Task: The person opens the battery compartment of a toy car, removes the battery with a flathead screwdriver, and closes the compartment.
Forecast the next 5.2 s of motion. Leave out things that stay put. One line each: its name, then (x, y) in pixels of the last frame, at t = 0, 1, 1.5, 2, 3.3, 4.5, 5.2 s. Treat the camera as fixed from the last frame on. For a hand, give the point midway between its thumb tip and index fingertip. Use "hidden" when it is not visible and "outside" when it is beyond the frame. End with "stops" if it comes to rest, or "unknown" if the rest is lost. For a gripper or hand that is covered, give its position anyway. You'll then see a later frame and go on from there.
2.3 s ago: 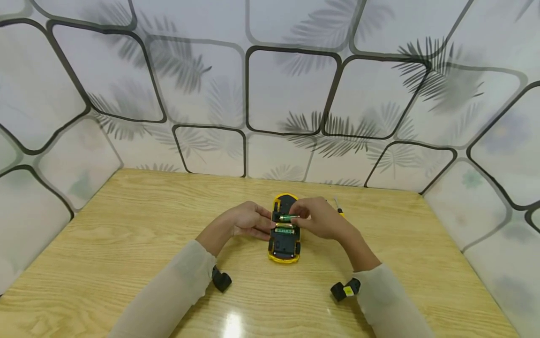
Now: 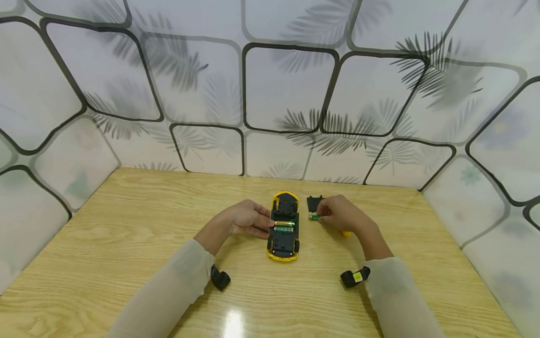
gold battery: (284, 223) (284, 223) (284, 223) (280, 224) (280, 224) (312, 219) (312, 228)
right hand: (318, 218) (308, 214) (290, 221) (281, 226) (282, 230) (314, 222) (315, 231)

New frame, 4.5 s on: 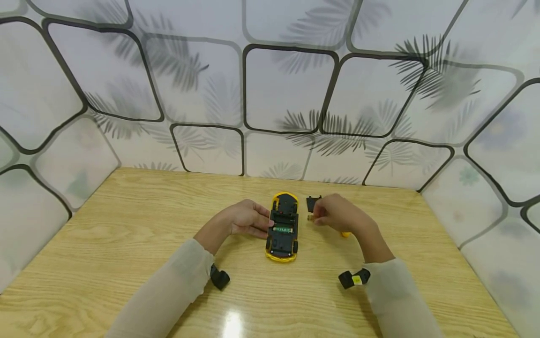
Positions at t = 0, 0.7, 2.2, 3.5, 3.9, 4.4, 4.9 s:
green battery: (283, 229) (283, 229) (283, 229) (278, 229) (280, 228) (288, 222) (300, 222)
right hand: (314, 222) (315, 231) (302, 223) (280, 232) (282, 230) (290, 222) (302, 223)

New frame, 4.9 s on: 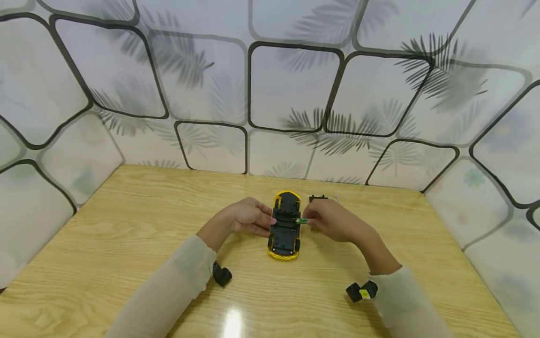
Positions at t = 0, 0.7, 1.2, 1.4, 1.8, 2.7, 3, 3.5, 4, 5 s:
green battery: (303, 221) (323, 234) (321, 238) stops
right hand: (305, 222) (325, 235) (324, 240) (323, 240) (323, 240) (320, 196) (318, 194) (319, 200) (317, 200) (320, 191)

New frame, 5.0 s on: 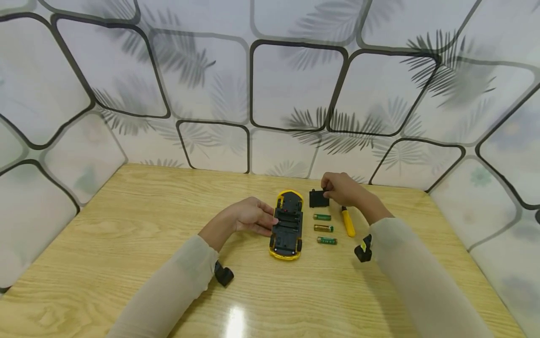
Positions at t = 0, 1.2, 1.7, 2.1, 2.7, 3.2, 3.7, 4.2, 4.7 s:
black battery cover: (319, 198) (321, 200) (316, 203) (308, 207) (295, 214) (289, 219) stops
right hand: (322, 191) (324, 191) (318, 194) (311, 198) (298, 206) (294, 210) stops

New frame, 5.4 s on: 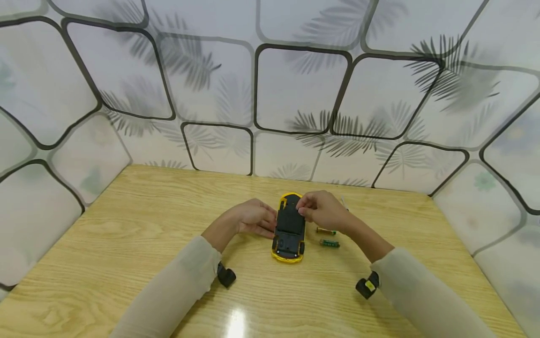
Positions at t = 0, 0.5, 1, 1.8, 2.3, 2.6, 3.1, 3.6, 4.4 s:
right hand: (299, 211) (298, 212) (296, 216) (295, 220) (294, 221) (294, 221) (294, 221) (294, 220) (285, 219)

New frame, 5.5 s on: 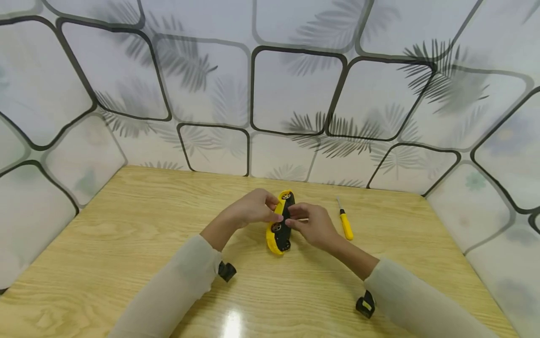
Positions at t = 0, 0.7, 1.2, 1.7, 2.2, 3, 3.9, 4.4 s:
left hand: (281, 210) (293, 221) (295, 221) (297, 220) (286, 211) (284, 214) stops
right hand: (286, 215) (296, 220) (298, 209) (291, 214) (292, 214) (293, 212) (298, 213) (297, 217)

